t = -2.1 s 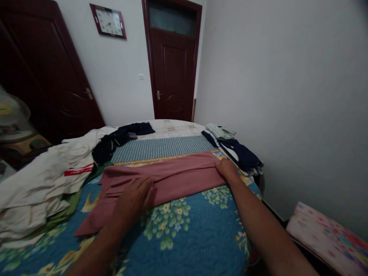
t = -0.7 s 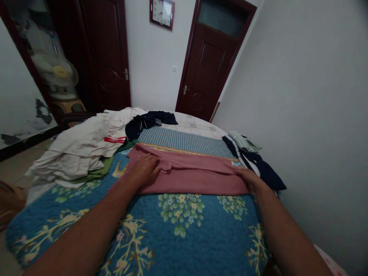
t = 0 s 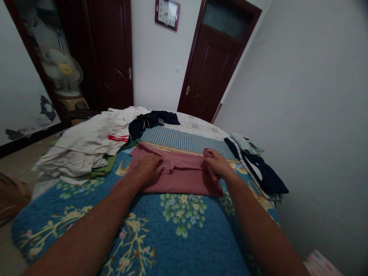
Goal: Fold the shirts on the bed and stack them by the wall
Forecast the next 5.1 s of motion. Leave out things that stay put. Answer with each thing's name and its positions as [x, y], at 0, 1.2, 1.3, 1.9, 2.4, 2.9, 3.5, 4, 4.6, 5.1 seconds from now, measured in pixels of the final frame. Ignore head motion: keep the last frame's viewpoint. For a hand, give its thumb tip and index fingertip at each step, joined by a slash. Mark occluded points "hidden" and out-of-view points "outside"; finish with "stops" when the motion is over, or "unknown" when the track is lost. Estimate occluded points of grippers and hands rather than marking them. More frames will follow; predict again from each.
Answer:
pink shirt: [175, 172] [175, 169] [176, 169] [175, 170] [176, 169] [169, 169] [169, 167] [166, 168] [166, 169] [172, 174]
left hand: [162, 166]/[163, 162] [175, 175]/[178, 172] [175, 175]/[177, 172] [173, 175]/[176, 172] [175, 175]/[178, 171] [190, 189]/[188, 189] [199, 168]/[203, 160] [197, 176]/[193, 163] [188, 188]/[190, 181] [164, 164]/[166, 167]
right hand: [206, 161]/[203, 154] [186, 169]/[189, 163] [184, 170]/[189, 165] [187, 165]/[191, 165] [188, 164]/[188, 167] [198, 163]/[198, 158] [199, 161]/[199, 156] [198, 164]/[201, 157] [209, 181]/[213, 171] [207, 168]/[208, 171]

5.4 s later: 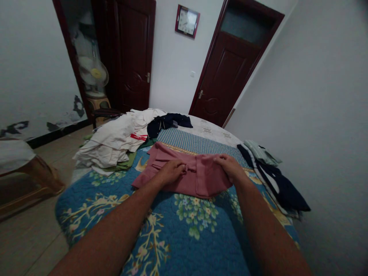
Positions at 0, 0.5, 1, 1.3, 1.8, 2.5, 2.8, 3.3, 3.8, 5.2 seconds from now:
pink shirt: [187, 172] [175, 170] [175, 171] [176, 171] [178, 171] [169, 168] [167, 168] [166, 169] [176, 171] [199, 177]
left hand: [186, 167]/[187, 173] [183, 161]/[183, 164] [174, 163]/[176, 152] [171, 165]/[175, 157] [175, 163]/[176, 164] [182, 172]/[188, 164] [186, 174]/[185, 163] [187, 175]/[181, 161] [181, 170]/[173, 158] [174, 160]/[177, 160]
right hand: [214, 160]/[214, 160] [185, 156]/[182, 154] [187, 168]/[186, 159] [183, 169]/[185, 160] [193, 161]/[196, 154] [180, 197]/[183, 176] [186, 204]/[184, 183] [187, 159]/[187, 155] [199, 164]/[199, 160] [215, 163]/[216, 161]

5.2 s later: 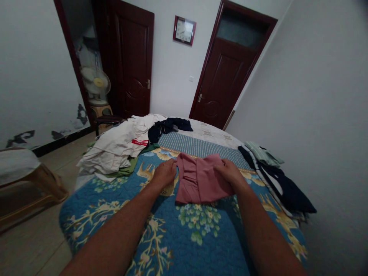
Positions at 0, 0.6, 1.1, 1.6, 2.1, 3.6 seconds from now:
pink shirt: [200, 180] [183, 178] [182, 175] [184, 176] [186, 180] [184, 177]
left hand: [175, 164]/[178, 164] [179, 165]/[181, 165] [176, 162]/[176, 151] [184, 174]/[185, 166] [186, 176]/[183, 163] [176, 187]/[177, 171]
right hand: [216, 166]/[217, 164] [196, 163]/[192, 160] [183, 182]/[188, 169] [187, 176]/[189, 166] [188, 156]/[189, 160] [192, 187]/[195, 171]

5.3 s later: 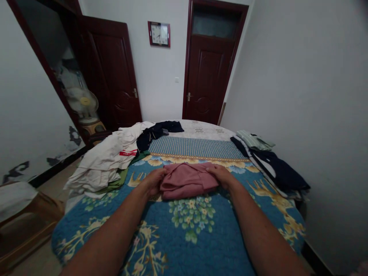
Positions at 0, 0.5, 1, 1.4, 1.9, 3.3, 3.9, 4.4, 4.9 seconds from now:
pink shirt: [187, 181] [189, 180] [188, 181] [187, 182] [187, 181] [275, 165] [270, 163] [275, 162] [277, 168]
left hand: [175, 173]/[177, 170] [176, 174]/[174, 167] [177, 181]/[178, 172] [180, 183]/[184, 178] [178, 176]/[178, 170] [183, 183]/[182, 176] [183, 183]/[182, 177] [186, 185]/[184, 178] [172, 173]/[172, 171]
right hand: [205, 169]/[203, 168] [208, 166]/[208, 168] [204, 173]/[203, 173] [198, 175]/[194, 159] [196, 177]/[194, 172] [277, 154]/[279, 158] [279, 154]/[282, 153] [260, 155]/[261, 150] [248, 166]/[251, 159]

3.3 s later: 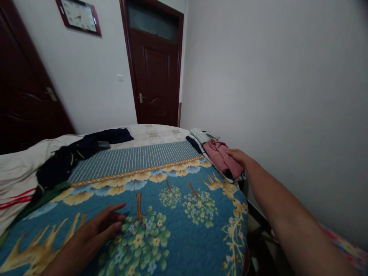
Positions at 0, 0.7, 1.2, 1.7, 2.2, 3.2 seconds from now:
white shirt with red print: [20, 175] [20, 175] [20, 175] [20, 175] [20, 175] outside
left hand: [122, 221]/[126, 206] [122, 220]/[126, 207] [125, 223]/[128, 209] [104, 211]/[108, 206] [65, 212]/[71, 199] outside
right hand: [221, 148]/[223, 151] [224, 147]/[226, 146] [210, 152]/[211, 147] [202, 166]/[204, 157] [175, 177]/[181, 169] [154, 184]/[155, 177]

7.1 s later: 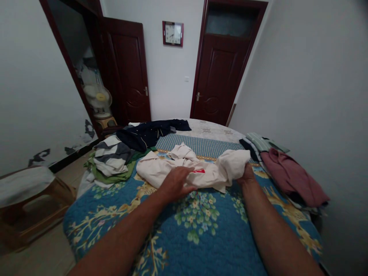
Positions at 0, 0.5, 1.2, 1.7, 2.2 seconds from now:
white shirt with red print: [193, 169] [199, 170] [195, 170] [195, 171] [176, 171]
left hand: [192, 185]/[193, 171] [178, 178]/[186, 172] [171, 164]/[174, 162] [174, 175]/[176, 170] [199, 202]/[198, 185]

